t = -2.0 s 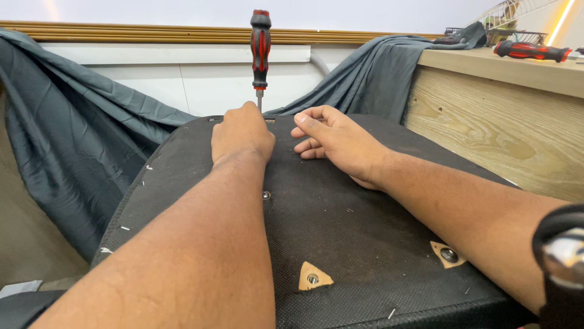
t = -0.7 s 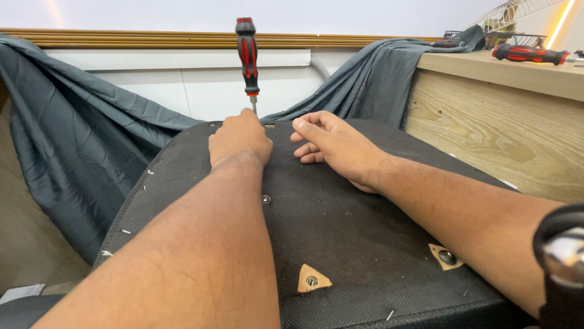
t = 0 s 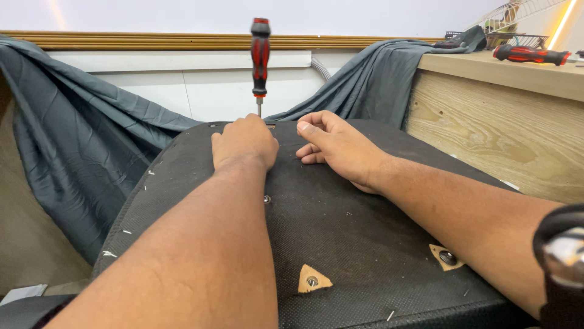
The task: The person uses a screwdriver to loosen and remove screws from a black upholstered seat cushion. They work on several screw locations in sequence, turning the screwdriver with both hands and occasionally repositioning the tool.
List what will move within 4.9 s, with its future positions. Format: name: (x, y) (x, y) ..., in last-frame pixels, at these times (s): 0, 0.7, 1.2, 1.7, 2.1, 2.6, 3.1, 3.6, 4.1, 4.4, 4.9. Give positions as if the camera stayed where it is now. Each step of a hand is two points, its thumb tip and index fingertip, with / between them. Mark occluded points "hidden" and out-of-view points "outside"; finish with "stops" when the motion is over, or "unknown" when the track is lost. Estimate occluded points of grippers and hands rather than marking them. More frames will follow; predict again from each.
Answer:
red and black screwdriver: (260, 80) (250, 83) (239, 81) (342, 95) (343, 97) (338, 91) (284, 100) (279, 103) (282, 102) (283, 97) (276, 100)
left hand: (267, 140)/(259, 140) (264, 142)/(259, 137) (256, 132)/(253, 119) (295, 135)/(288, 125) (255, 151)/(243, 143) (253, 160)/(256, 144) (264, 163)/(263, 156) (259, 128)/(267, 151) (266, 154)/(269, 169) (257, 135)/(269, 155) (273, 158)/(279, 169)
right hand: (302, 122)/(298, 128) (306, 115)/(300, 126) (305, 115)/(299, 125) (320, 106)/(312, 117) (322, 111)/(318, 122) (319, 109)/(313, 121) (269, 127)/(267, 140) (267, 130)/(265, 143) (271, 132)/(268, 137) (273, 125)/(269, 134) (265, 131)/(265, 139)

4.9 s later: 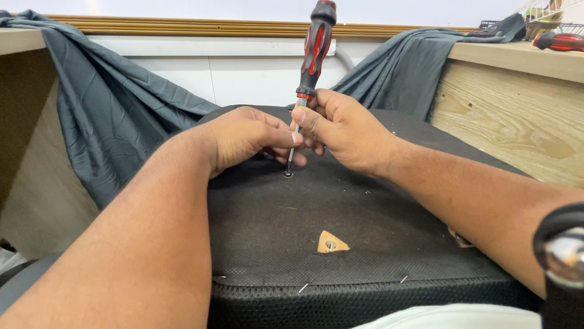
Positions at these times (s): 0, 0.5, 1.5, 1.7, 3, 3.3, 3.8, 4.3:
red and black screwdriver: (308, 80) (299, 81) (302, 79) (303, 79) (294, 75) (286, 76) (303, 78) (312, 81)
left hand: (302, 136)/(306, 149) (303, 158)/(288, 157) (304, 160)/(301, 158) (308, 161)/(295, 152) (301, 157)/(305, 150) (292, 154)/(300, 154) (298, 154)/(297, 154) (304, 160)/(297, 156)
right hand: (296, 110)/(294, 119) (289, 114)/(272, 126) (282, 126)/(272, 147) (284, 126)/(272, 146) (282, 122)/(267, 138) (278, 127)/(265, 141) stops

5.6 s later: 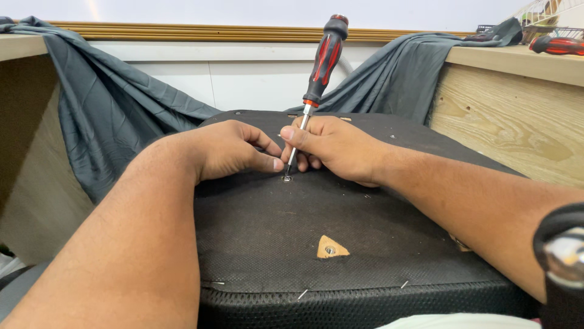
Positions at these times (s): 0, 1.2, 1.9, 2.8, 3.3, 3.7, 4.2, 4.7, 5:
red and black screwdriver: (316, 87) (307, 85) (291, 84) (297, 83) (284, 83) (273, 85) (285, 84) (294, 84) (294, 83)
left hand: (284, 167)/(277, 159) (275, 131)/(279, 141) (296, 111)/(301, 127) (296, 121)/(309, 119) (287, 121)/(306, 118) (285, 130)/(307, 120) (283, 130)/(304, 119) (280, 122)/(309, 125) (284, 127)/(311, 134)
right hand: (285, 130)/(289, 161) (283, 133)/(285, 158) (279, 142)/(271, 162) (277, 152)/(276, 158) (279, 147)/(270, 157) (278, 149)/(278, 158) (283, 151)/(274, 155) (286, 143)/(274, 156) (282, 149)/(284, 155)

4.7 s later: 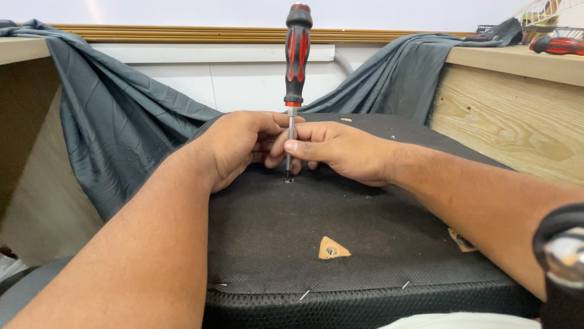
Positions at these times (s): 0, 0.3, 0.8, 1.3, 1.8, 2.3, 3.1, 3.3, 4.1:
red and black screwdriver: (294, 87) (293, 86) (297, 87) (299, 86) (286, 87) (266, 91) (289, 88) (283, 89) (288, 89)
left hand: (280, 124)/(309, 127) (283, 129)/(310, 136) (275, 126)/(302, 130) (273, 120)/(298, 123) (274, 121)/(298, 129) (270, 120)/(294, 129) (277, 123)/(294, 134) (274, 137)/(280, 141) (281, 155)/(276, 149)

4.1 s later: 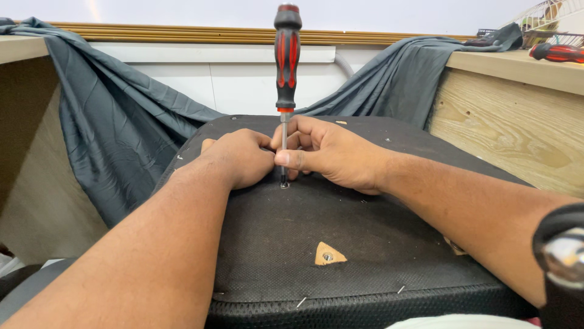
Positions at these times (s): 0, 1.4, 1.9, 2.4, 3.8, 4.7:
red and black screwdriver: (286, 91) (292, 93) (288, 92) (297, 93) (292, 93) (297, 93)
right hand: (280, 157)/(274, 150) (284, 144)/(275, 148) (282, 144)/(278, 147) (287, 140)/(273, 138) (286, 146)/(269, 143) (282, 145)/(286, 148)

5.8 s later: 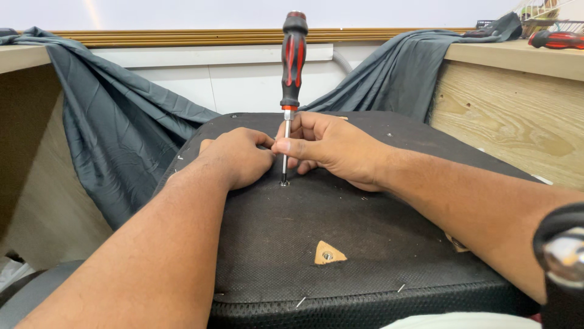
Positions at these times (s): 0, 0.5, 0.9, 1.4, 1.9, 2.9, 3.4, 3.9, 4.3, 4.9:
red and black screwdriver: (290, 91) (318, 94) (304, 94) (306, 91) (305, 90) (279, 91) (288, 90) stops
right hand: (280, 145)/(276, 145) (289, 131)/(279, 150) (285, 139)/(281, 149) (289, 136)/(284, 143) (285, 136)/(282, 142) (277, 146)/(266, 152) (276, 151)/(280, 151) (287, 142)/(270, 143) (283, 142)/(272, 144) (280, 142)/(269, 144)

